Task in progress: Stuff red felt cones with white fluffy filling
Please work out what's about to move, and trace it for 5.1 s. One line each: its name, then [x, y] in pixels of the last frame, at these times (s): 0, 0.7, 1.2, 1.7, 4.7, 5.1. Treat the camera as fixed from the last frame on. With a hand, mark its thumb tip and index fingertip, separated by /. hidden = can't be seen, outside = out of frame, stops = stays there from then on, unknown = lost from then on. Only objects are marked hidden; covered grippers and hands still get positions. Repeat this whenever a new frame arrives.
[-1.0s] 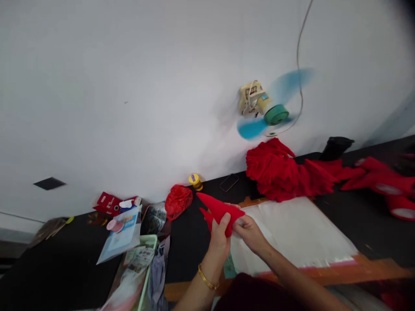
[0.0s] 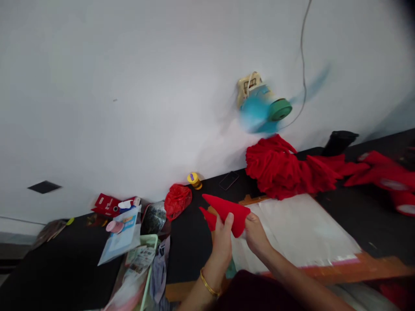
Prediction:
red felt cone: [230, 212] [211, 208] [221, 211] [217, 210] hidden [210, 216]
white fluffy filling: [232, 226] [224, 216] [228, 221] [228, 214] [216, 219] [217, 222]
right hand: [234, 212]/[229, 213] [232, 222]/[229, 209] [232, 224]/[235, 225] [240, 225]/[234, 217] [223, 234]/[215, 225] [224, 232]/[212, 222]

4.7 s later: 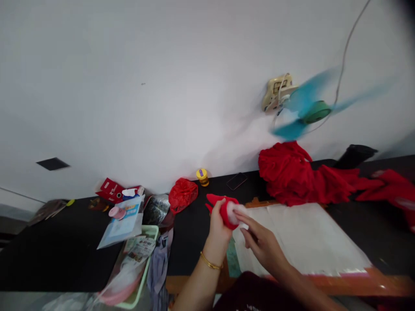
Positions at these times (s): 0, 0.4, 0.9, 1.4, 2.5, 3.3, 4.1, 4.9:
red felt cone: hidden [229, 209] [231, 208] [230, 209] [246, 214] [239, 209] [242, 219] [237, 212]
right hand: [243, 229]/[233, 219] [245, 227]/[233, 216] [243, 216]/[237, 213] [247, 218]/[242, 215] unknown

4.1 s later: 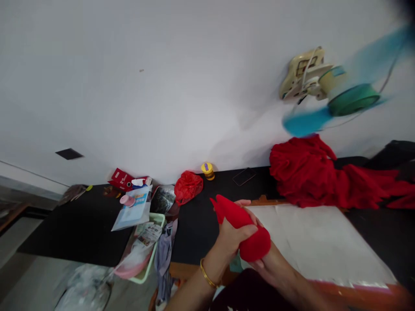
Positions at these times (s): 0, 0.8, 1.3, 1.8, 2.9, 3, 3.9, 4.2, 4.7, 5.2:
red felt cone: [244, 226] [240, 217] [243, 222] [242, 223] [242, 231] [243, 231] [236, 227] [230, 224] [242, 230] [242, 233]
white fluffy filling: hidden hidden hidden hidden hidden hidden hidden [235, 227] [241, 233] [248, 240]
left hand: [258, 226]/[249, 205] [241, 207]/[235, 201] unknown
right hand: [248, 222]/[246, 230] [245, 226]/[245, 229] [245, 225]/[237, 228] unknown

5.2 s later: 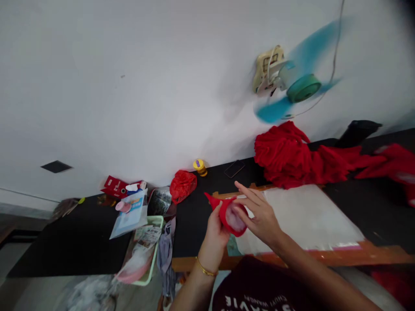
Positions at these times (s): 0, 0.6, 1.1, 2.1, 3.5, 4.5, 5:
red felt cone: [229, 213] [237, 214] [224, 207] [217, 201] [226, 212] [233, 212] [230, 205]
white fluffy filling: [235, 218] [234, 214] [234, 211] [221, 201] hidden hidden hidden
left hand: [225, 201]/[227, 201] [245, 211]/[239, 202] [216, 192]/[222, 192] [211, 188]/[216, 190] [226, 205]/[213, 194] [230, 202]/[231, 195] [222, 194]/[226, 188]
right hand: [237, 206]/[233, 203] [243, 208]/[232, 197] [243, 222]/[229, 215] [235, 217]/[222, 208] [235, 231]/[237, 240] [235, 219]/[239, 228] [232, 218]/[238, 222]

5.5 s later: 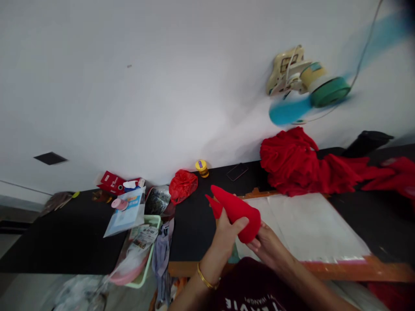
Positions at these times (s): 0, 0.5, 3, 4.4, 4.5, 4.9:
red felt cone: [239, 212] [236, 212] [235, 215] [254, 227] [253, 227] [253, 222]
right hand: [243, 221]/[250, 233] [240, 219]/[242, 231] [240, 224]/[239, 231] [241, 212]/[235, 214] [241, 211]/[235, 214] [243, 198]/[247, 213]

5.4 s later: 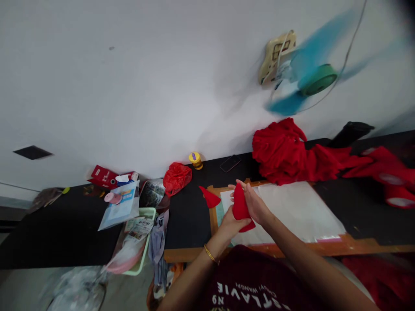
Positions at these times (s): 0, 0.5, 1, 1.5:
left hand: [251, 220]/[242, 206] [247, 212]/[242, 205] [237, 206]/[240, 204] [233, 200]/[240, 198]
right hand: [245, 184]/[235, 185] [242, 205]/[239, 195] [241, 202]/[240, 202] [251, 213]/[254, 189]

